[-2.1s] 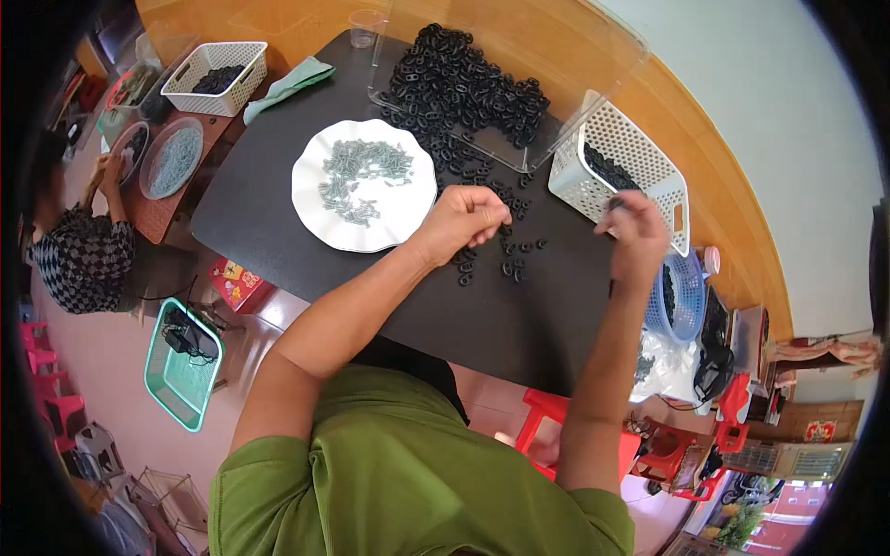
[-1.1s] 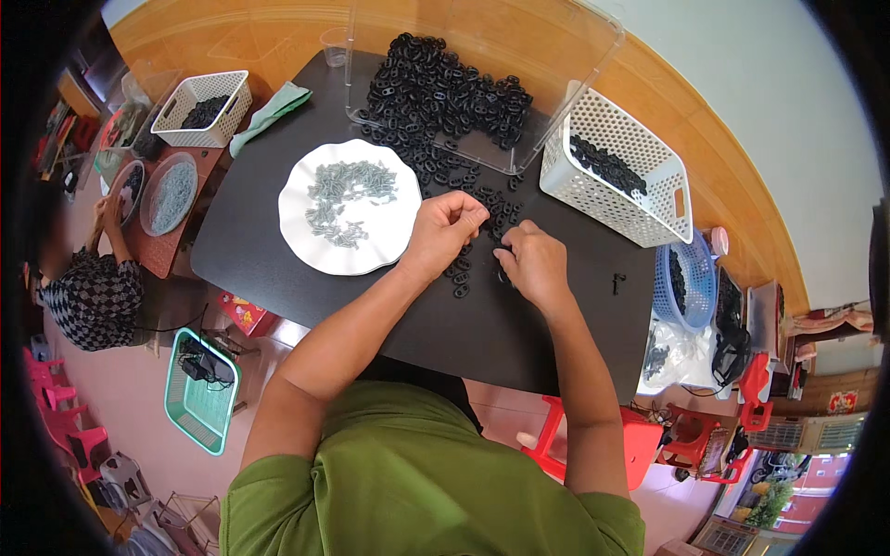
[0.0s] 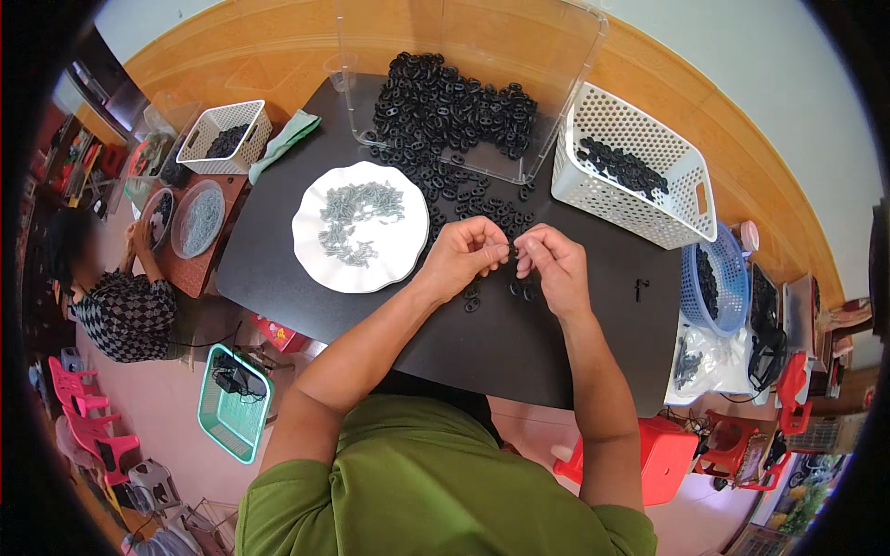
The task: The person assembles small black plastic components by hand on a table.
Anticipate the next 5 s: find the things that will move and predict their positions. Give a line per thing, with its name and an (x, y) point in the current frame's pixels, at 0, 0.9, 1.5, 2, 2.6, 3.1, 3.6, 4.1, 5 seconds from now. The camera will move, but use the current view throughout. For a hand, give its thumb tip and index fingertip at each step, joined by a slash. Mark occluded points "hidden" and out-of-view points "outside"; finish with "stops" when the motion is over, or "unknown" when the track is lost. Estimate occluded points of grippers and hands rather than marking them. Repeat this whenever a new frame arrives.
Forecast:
small metal pin: hidden hidden hidden hidden hidden (410, 225) (493, 260) (493, 262) (504, 250)
left hand: (506, 252)/(503, 250) (504, 243)/(504, 254) (391, 217)/(391, 211) (376, 218)/(373, 212) (370, 230)/(377, 222) (402, 230)/(400, 230) (487, 260)/(488, 264) (487, 261)/(488, 265) (490, 261)/(496, 253)
right hand: (520, 248)/(518, 250) (515, 248)/(516, 250) (525, 242)/(527, 245) (521, 244)/(525, 249) (519, 245)/(523, 252) (517, 248)/(518, 254) (502, 260)/(505, 265) (502, 261)/(506, 265) (513, 250)/(518, 257)

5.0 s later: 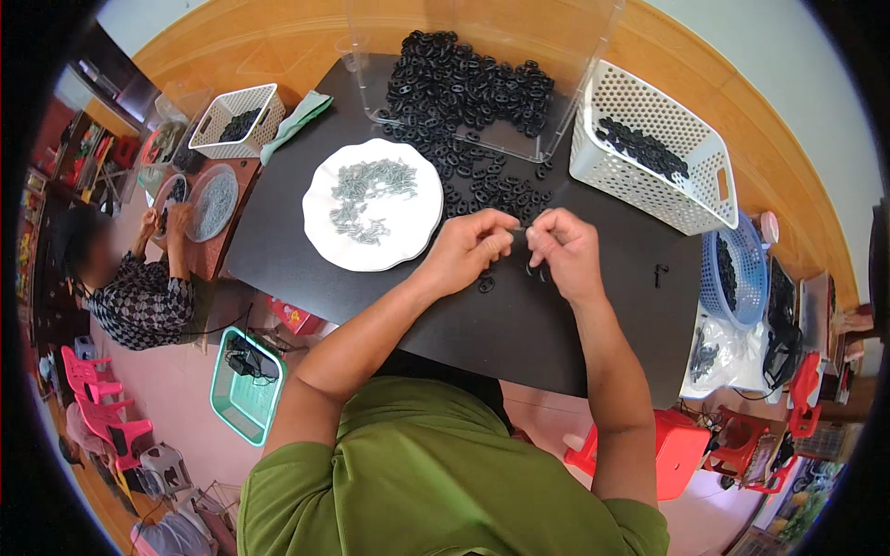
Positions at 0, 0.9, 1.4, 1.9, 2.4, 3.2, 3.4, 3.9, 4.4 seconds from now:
small black plastic ring: (528, 229) (570, 202) (555, 211) (548, 219) (547, 223) (541, 231) (541, 230) (534, 228) (530, 228)
small metal pin: (520, 229) (562, 201) (549, 209) (543, 215) (540, 221) (535, 230) (534, 229) hidden hidden
left hand: (506, 241)/(512, 233) (524, 270)/(525, 256) (523, 237)/(527, 227) (514, 220)/(524, 209) (512, 222)/(518, 224) (514, 223)/(520, 224) (515, 223)/(521, 224) (522, 227)/(527, 225) (522, 233)/(519, 242)
right hand: (530, 230)/(535, 237) (574, 205)/(572, 213) (561, 213)/(559, 218) (555, 221)/(550, 223) (556, 223)/(554, 228) (542, 234)/(547, 240) (539, 233)/(548, 242) (536, 230)/(541, 241) (537, 233)/(538, 240)

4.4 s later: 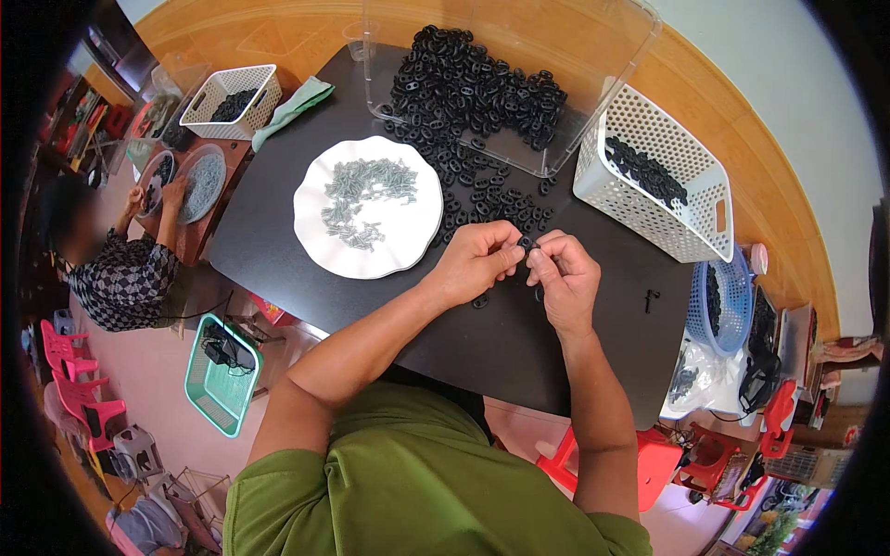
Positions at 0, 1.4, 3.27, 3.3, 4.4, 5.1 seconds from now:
small black plastic ring: (530, 245) (589, 238) hidden hidden hidden hidden
small black plastic ring: (524, 242) (588, 238) hidden hidden hidden hidden
small black plastic ring: hidden hidden (537, 255) (538, 255) (556, 254) (550, 251)
left hand: (522, 250)/(517, 258) (541, 260)/(536, 273) (530, 259)/(523, 258) (530, 258)/(524, 259) (379, 212)/(376, 207) (388, 193)/(388, 190)
right hand: (537, 251)/(537, 258) (585, 251)/(589, 227) (544, 255)/(543, 256) (545, 255)/(544, 256) (562, 257)/(565, 253) (554, 255)/(554, 251)

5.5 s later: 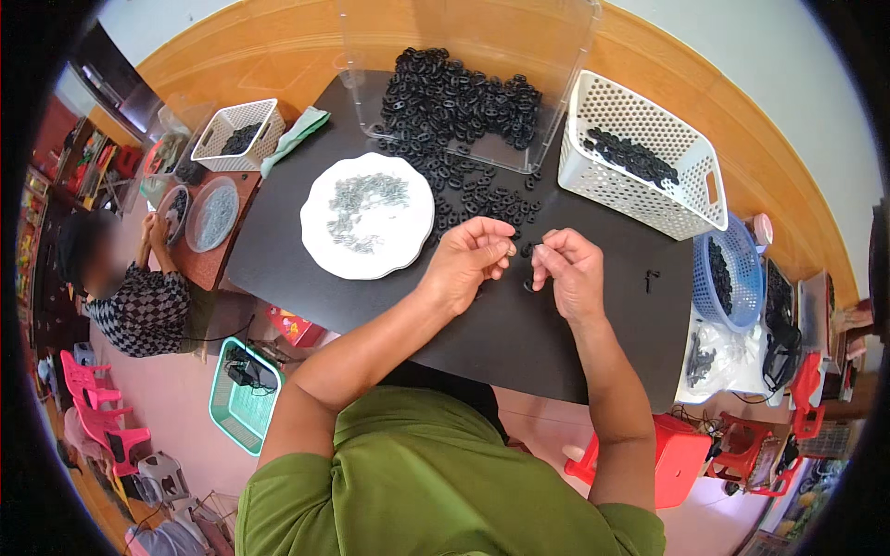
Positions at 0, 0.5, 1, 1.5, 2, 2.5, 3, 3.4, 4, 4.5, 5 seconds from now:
small black plastic ring: (534, 249) (533, 246) (534, 245) (537, 244) (536, 244) (538, 244) (547, 239) (575, 225) (566, 228) (561, 237) (554, 240)
small metal pin: (512, 240) (525, 242) (526, 243) (528, 244) (529, 246) (534, 247) (543, 240) (570, 220) (559, 228) (555, 240) (548, 238)
right hand: (541, 247)/(543, 251) (533, 250)/(539, 257) (536, 252)/(539, 257) (537, 251)/(542, 256) (536, 251)/(540, 257) (538, 249)/(543, 254) (550, 243)/(551, 250) (582, 225)/(580, 232) (569, 233)/(568, 239) (563, 241)/(561, 243) (561, 243)/(563, 249)

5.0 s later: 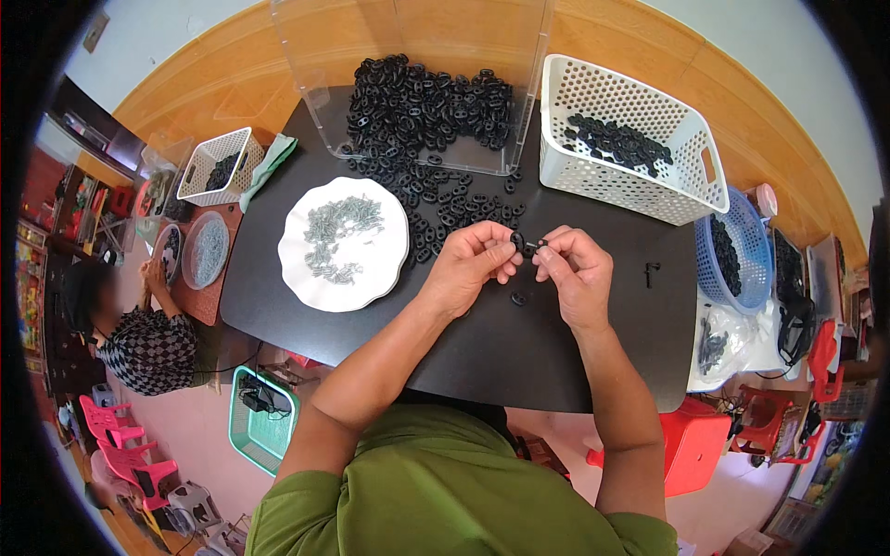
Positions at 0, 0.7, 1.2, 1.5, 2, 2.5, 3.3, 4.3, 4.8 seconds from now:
small black plastic ring: (535, 247) (536, 249) (534, 249) (530, 250) (529, 249) (529, 255) (528, 272) hidden hidden
small black plastic ring: (519, 242) (523, 249) (523, 250) (523, 250) (523, 249) (525, 254) (526, 272) hidden hidden
left hand: (511, 243)/(515, 242) (514, 248)/(517, 252) (516, 251)/(516, 254) (516, 250)/(516, 254) (515, 250)/(516, 256) (518, 256)/(514, 264) (524, 270)/(518, 282) (533, 261)/(524, 261) (550, 282)/(541, 281)
right hand: (543, 250)/(546, 256) (540, 256)/(543, 262) (537, 256)/(540, 263) (532, 256)/(539, 263) (532, 256)/(538, 264) (531, 262)/(535, 262) (525, 281)/(526, 265) (561, 252)/(562, 230) (534, 255)/(540, 251)

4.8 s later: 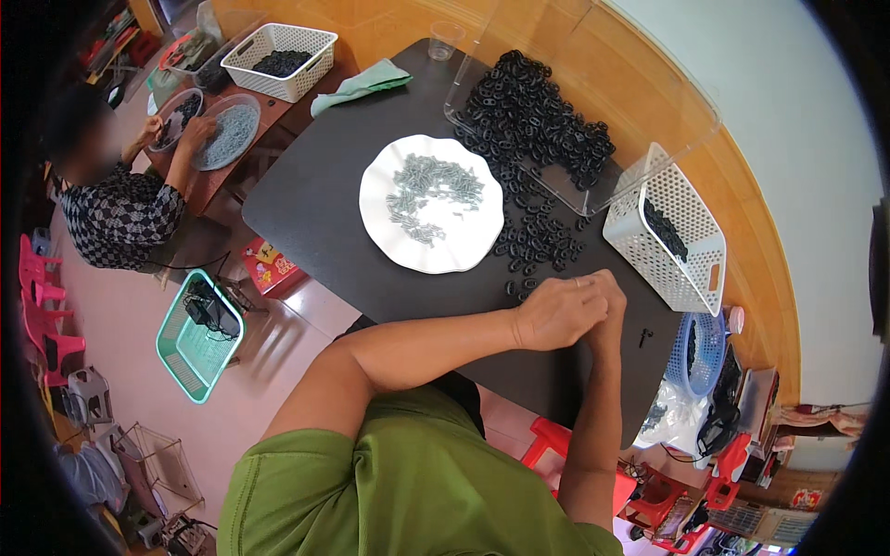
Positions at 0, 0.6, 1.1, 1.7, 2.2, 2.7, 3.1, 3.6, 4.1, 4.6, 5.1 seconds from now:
small metal pin: hidden hidden hidden hidden (465, 206) (465, 210) (463, 210) (494, 214) (598, 270) (587, 270) (569, 277)
left hand: (593, 315)/(589, 311) (463, 214)/(467, 206) (440, 196)/(438, 191) (445, 191)/(440, 195) (453, 204)/(452, 203) (459, 203)/(451, 204) (458, 197)/(451, 200) (441, 197)/(441, 193) (519, 290)/(523, 287) (539, 269)/(544, 265) (561, 282)/(566, 276)
right hand: (577, 287)/(582, 286) (593, 266)/(594, 273) (592, 269)/(594, 276) (576, 272)/(579, 274) (469, 213)/(474, 210) (468, 214)/(468, 216) (466, 209)/(466, 212) (497, 216)/(497, 215) (601, 271)/(600, 271) (589, 272)/(589, 275) (571, 277)/(566, 282)

